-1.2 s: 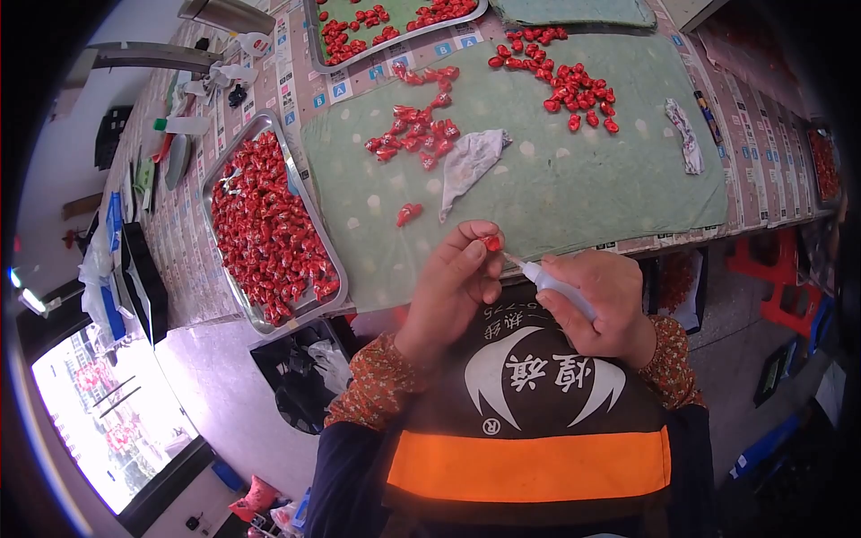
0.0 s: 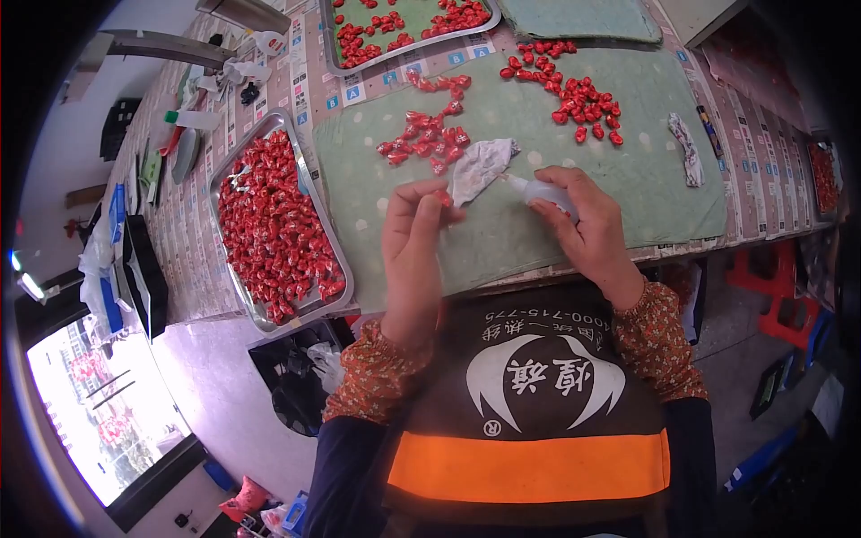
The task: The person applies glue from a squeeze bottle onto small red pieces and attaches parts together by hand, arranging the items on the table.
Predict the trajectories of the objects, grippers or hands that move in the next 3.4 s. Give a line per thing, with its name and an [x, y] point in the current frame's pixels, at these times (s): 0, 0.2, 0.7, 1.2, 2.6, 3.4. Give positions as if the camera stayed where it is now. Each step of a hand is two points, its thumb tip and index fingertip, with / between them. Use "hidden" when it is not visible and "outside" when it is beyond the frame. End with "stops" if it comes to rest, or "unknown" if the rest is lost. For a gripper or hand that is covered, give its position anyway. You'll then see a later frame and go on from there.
white squeeze glue bottle: [549, 196] [556, 194] [548, 224] [554, 214] stops
small red plastic piece: [443, 199] [450, 203] [469, 212] [483, 221] [521, 254] [529, 257]
crumpled white tissue: [480, 167] [490, 159] [488, 192] stops
small round red piece: [580, 134] [580, 134] [580, 134] [582, 135] [527, 257] [536, 260]
left hand: [431, 199]/[443, 185] [464, 180]/[468, 167] [457, 210]/[467, 198] [466, 216]/[480, 207] [506, 255]/[514, 248] [513, 256]/[521, 249]
right hand: [536, 205]/[546, 179] [547, 202]/[556, 176] [545, 229]/[547, 205] [602, 139]/[594, 126] [538, 268]/[545, 262] [551, 261]/[551, 255]

